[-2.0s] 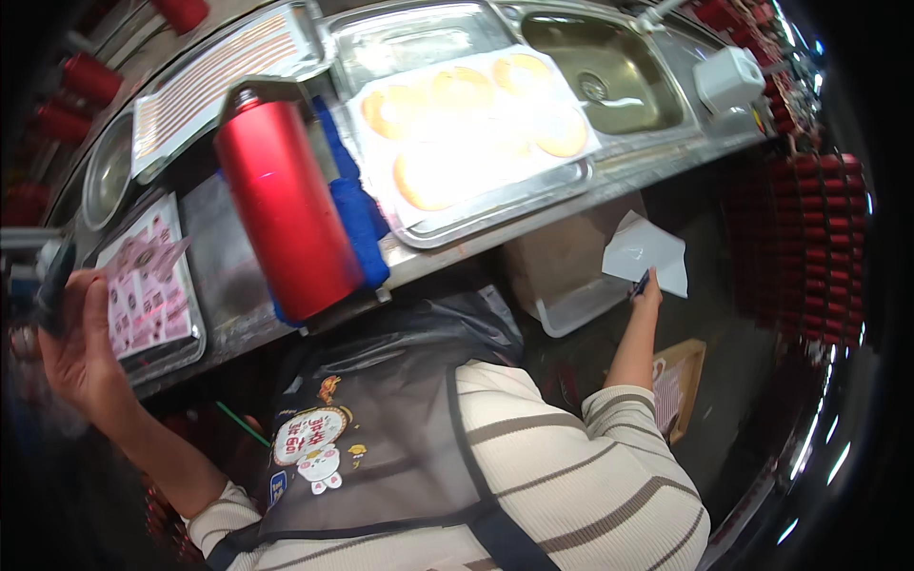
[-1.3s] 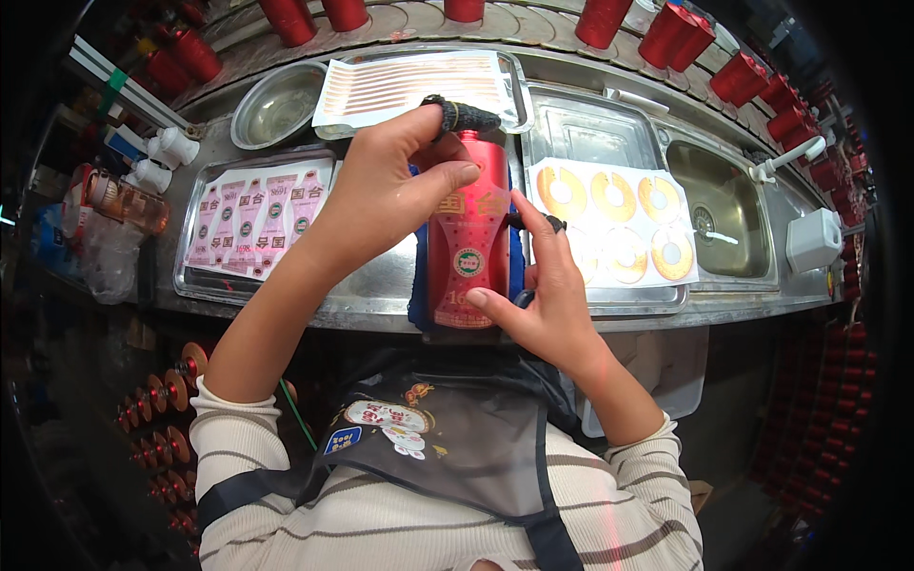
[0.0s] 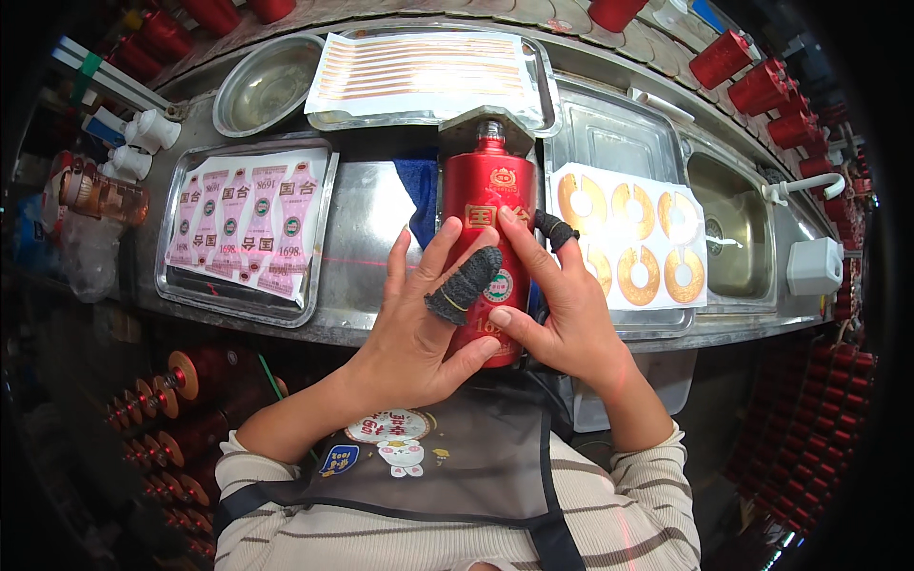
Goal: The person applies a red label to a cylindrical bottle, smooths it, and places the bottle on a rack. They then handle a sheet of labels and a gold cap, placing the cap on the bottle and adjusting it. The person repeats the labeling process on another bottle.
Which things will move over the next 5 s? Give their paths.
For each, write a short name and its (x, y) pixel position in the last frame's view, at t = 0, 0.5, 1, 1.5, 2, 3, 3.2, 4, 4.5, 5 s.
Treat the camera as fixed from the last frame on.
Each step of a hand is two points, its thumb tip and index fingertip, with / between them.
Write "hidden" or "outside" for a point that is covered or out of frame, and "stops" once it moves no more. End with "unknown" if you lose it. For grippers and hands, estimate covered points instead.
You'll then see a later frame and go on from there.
dark blue squeegee: hidden hidden hidden (551, 336) (556, 344) (555, 357) (555, 354) (553, 342) (551, 335) (530, 324)
left hand: (493, 344)/(501, 254) (487, 333)/(487, 235) (493, 339)/(484, 237) (486, 325)/(476, 227) (482, 326)/(474, 223) (473, 329)/(435, 203) (475, 335)/(434, 204) (486, 327)/(470, 217) (483, 329)/(446, 209) (480, 342)/(436, 214)
right hand: (496, 313)/(504, 219) (491, 295)/(503, 197) (494, 294)/(507, 189) (506, 280)/(517, 186) (506, 298)/(512, 193) (506, 341)/(540, 201) (509, 342)/(542, 205) (494, 305)/(509, 188) (515, 269)/(546, 173) (527, 321)/(526, 284)

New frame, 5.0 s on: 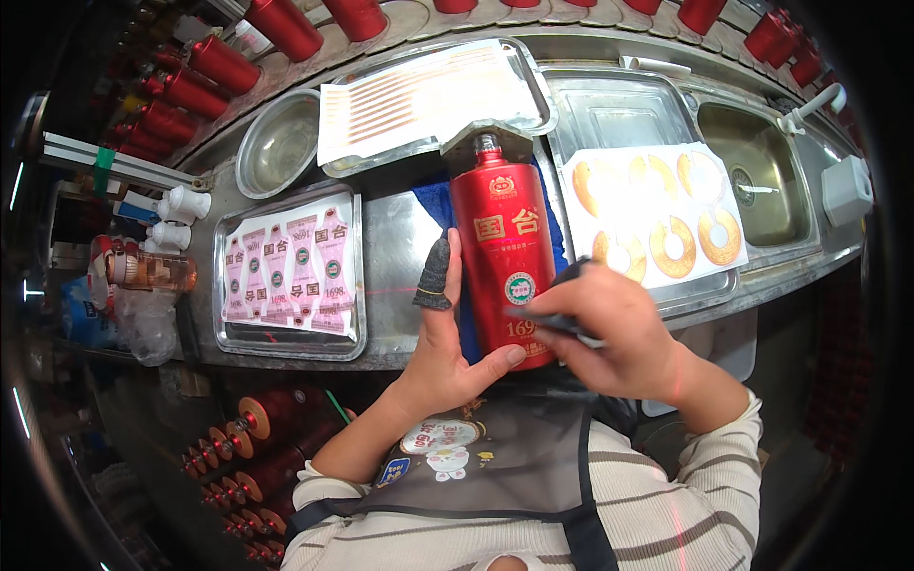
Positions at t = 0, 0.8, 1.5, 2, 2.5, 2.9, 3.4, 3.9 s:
dark blue squeegee: (554, 324) (530, 211) (520, 403) (581, 311) (585, 316) (553, 275) (580, 201) (582, 242)
left hand: (519, 348)/(452, 236) (509, 310)/(494, 233) (473, 346)/(446, 271) (504, 342)/(471, 277) (516, 373)/(496, 338) (529, 357)/(511, 307) (489, 262)/(481, 231) (502, 212)/(487, 195)
right hand: (553, 322)/(541, 286) (534, 193)/(538, 165) (531, 400)/(521, 396) (569, 303)/(582, 289) (577, 304)/(592, 288) (553, 263)/(569, 248) (571, 183)/(579, 174) (570, 225)/(583, 215)

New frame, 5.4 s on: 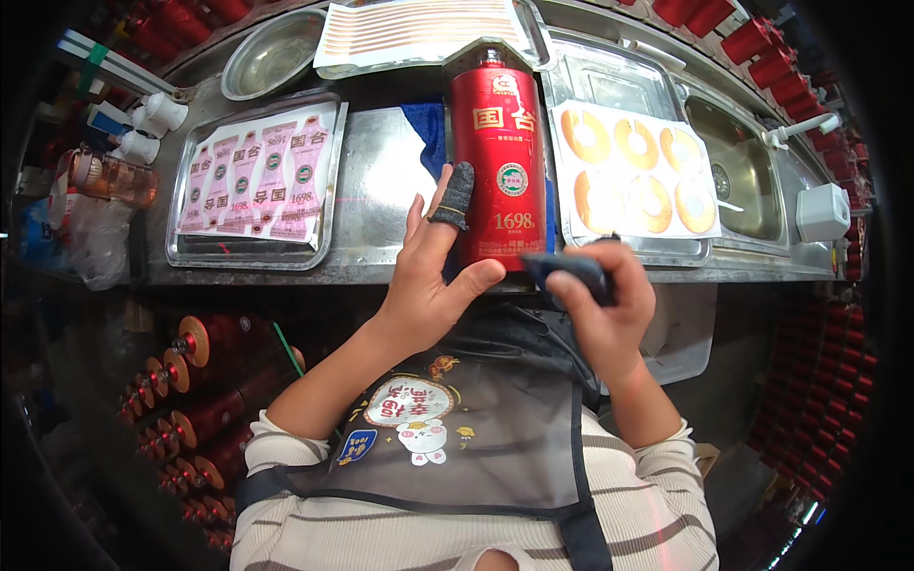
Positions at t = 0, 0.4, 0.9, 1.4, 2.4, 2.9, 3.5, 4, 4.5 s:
dark blue squeegee: (566, 276) (577, 247) (597, 221) (613, 186) (601, 272) (590, 321) (588, 318) stops
left hand: (496, 266)/(470, 191) (492, 249)/(469, 204) (338, 20)/(315, 23) (338, 10)/outside (454, 252)/(437, 204) (455, 244)/(437, 225) (459, 247)/(442, 224) (461, 246)/(444, 228) (466, 243)/(447, 183)
right hand: (549, 285)/(564, 262) (570, 244)/(584, 236) (601, 205)/(606, 195) (619, 158)/(619, 161) (568, 277)/(573, 281) (555, 256)/(562, 264) (551, 257)/(559, 263) (547, 256)/(558, 262) (553, 245)/(557, 249)

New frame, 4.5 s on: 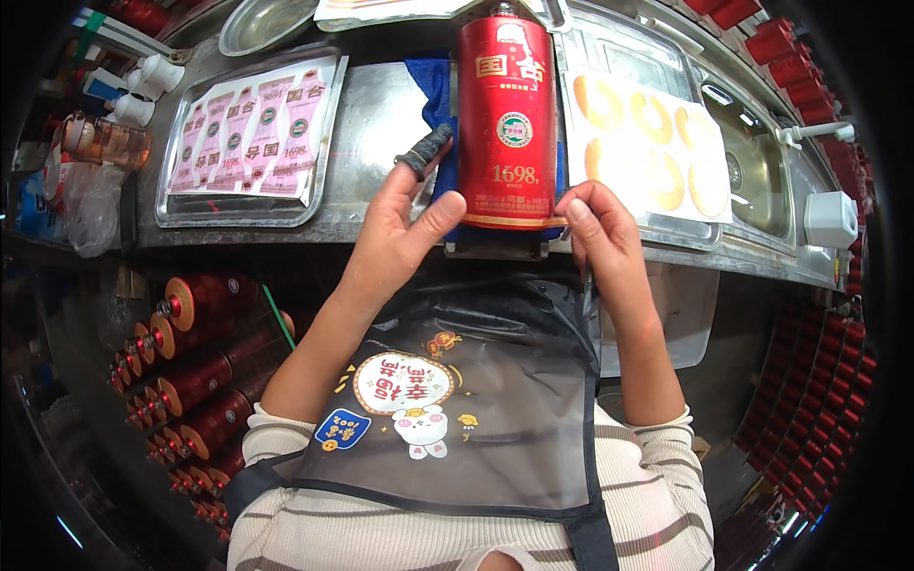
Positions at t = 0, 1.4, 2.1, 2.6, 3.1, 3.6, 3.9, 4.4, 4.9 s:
thin gold strip decal: (510, 221) (513, 224) (514, 224) (517, 225) (516, 220) (531, 199) (539, 189) (547, 181) (534, 197)
left hand: (462, 200)/(444, 136) (486, 214)/(457, 143) (488, 217)/(459, 146) (488, 215)/(461, 146) (510, 227)/(479, 201) (526, 272)/(513, 235) (496, 250)/(474, 252) (509, 248)/(486, 255) (541, 249)/(514, 228)
right hand: (557, 207)/(562, 212) (539, 216)/(560, 216) (545, 215)/(557, 212) (547, 216)/(560, 211) (552, 218)/(571, 207) (578, 204)/(583, 188) (584, 179)/(585, 175) (578, 179)/(582, 160) (573, 177)/(572, 171)

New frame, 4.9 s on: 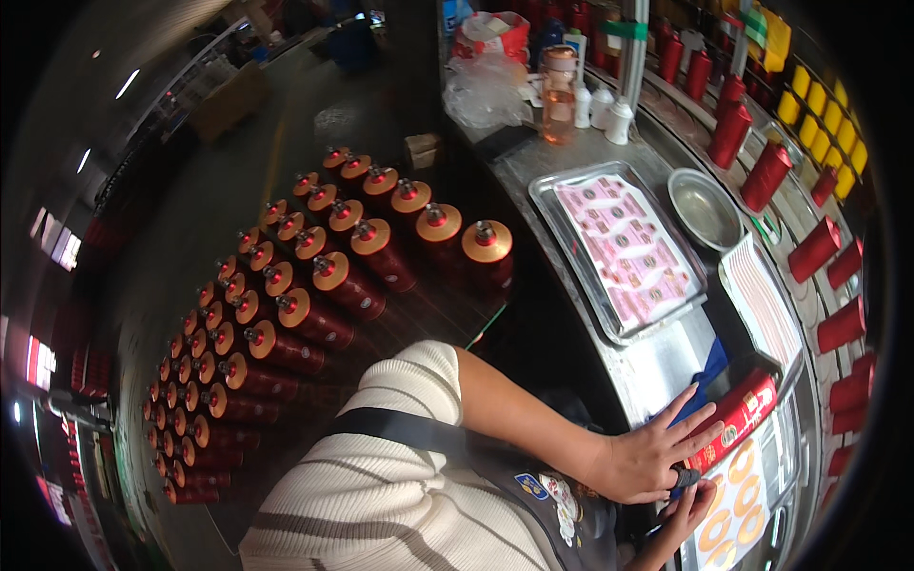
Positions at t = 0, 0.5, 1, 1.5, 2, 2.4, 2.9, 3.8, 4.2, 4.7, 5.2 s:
translucent label with gold lettering: (735, 427) (733, 421) (719, 410) (724, 413) (722, 400) (721, 397) hidden hidden hidden hidden hidden
left hand: (669, 493)/(671, 471) (665, 470)/(707, 436) (632, 459)/(658, 443) (652, 473)/(668, 467) (653, 463)/(690, 436) (640, 456)/(674, 452) (663, 469)/(696, 451) (664, 474)/(670, 471) (645, 460)/(676, 436) (645, 460)/(672, 461) (659, 463)/(696, 445)
right hand: (695, 480)/(696, 477) (675, 490)/(681, 487) (686, 497)/(682, 506) (683, 491)/(680, 499) (677, 496)/(676, 501) (681, 494)/(677, 500) (675, 493)/(674, 492) stops

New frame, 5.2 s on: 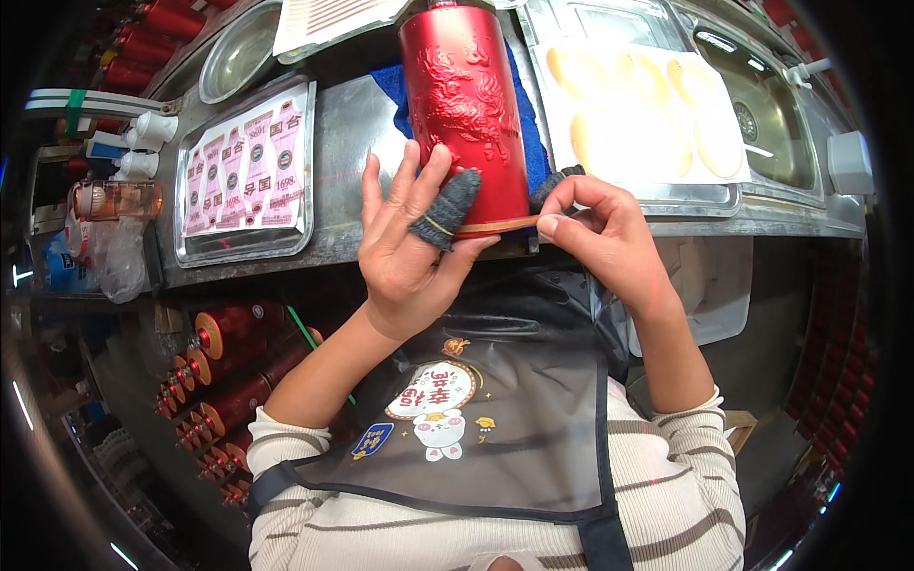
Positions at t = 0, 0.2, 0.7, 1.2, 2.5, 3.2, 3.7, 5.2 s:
dark blue squeegee: (602, 296) (601, 298) (598, 293) (583, 297) (553, 302) hidden hidden (526, 304)
thin gold strip decal: (497, 226) (496, 230) (523, 224) (488, 230) (499, 226) (485, 232) (495, 225) (483, 226)
left hand: (480, 236)/(468, 181) (456, 258)/(440, 222) (469, 247)/(490, 226) (474, 245)/(445, 184) (467, 257)/(463, 216) (442, 270)/(426, 238) (443, 265)/(435, 229) (446, 256)/(455, 222)
right hand: (543, 224)/(548, 224) (549, 226)/(555, 229) (549, 221)/(554, 227) (538, 219)/(541, 219) (528, 222)/(528, 192) (456, 237)/(511, 179) (474, 225)/(516, 172) (512, 210)/(520, 178)

